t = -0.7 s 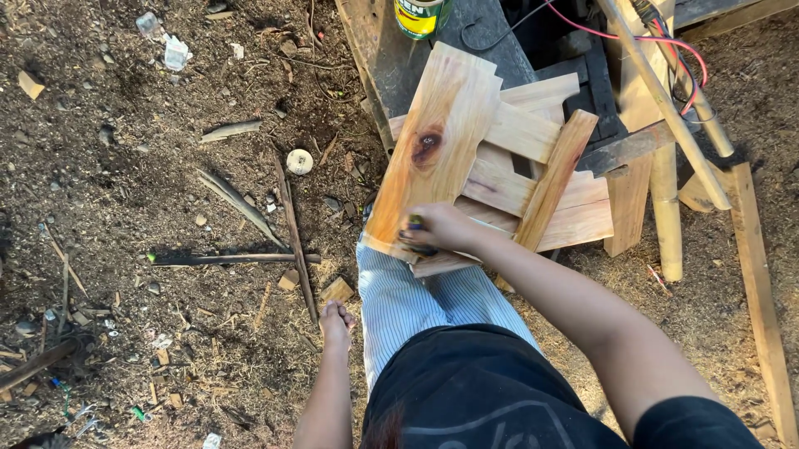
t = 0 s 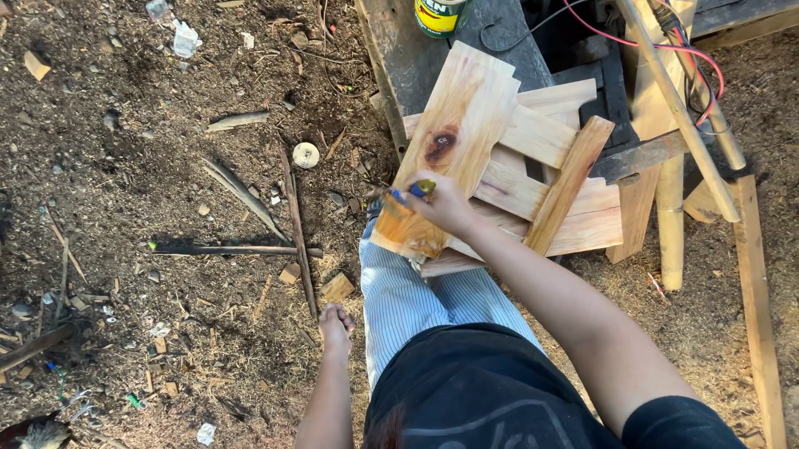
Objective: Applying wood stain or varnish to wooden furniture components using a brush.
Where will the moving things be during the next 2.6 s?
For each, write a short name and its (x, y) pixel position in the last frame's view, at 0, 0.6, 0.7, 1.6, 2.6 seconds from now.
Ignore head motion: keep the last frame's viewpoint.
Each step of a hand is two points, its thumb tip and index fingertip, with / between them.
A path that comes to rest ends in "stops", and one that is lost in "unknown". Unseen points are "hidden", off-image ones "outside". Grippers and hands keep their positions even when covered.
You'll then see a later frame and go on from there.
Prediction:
paintbrush with blue and yellow handle: (403, 196) (397, 193) (390, 203) (437, 235) (439, 243)
left hand: (332, 304)/(341, 308) (335, 296)/(345, 300) (333, 296)/(343, 300) (336, 287)/(344, 292) (326, 270)/(341, 264)
right hand: (404, 196)/(407, 190) (395, 192)/(398, 188) (389, 202)/(392, 197) (440, 241)/(442, 231) (434, 252)/(441, 249)

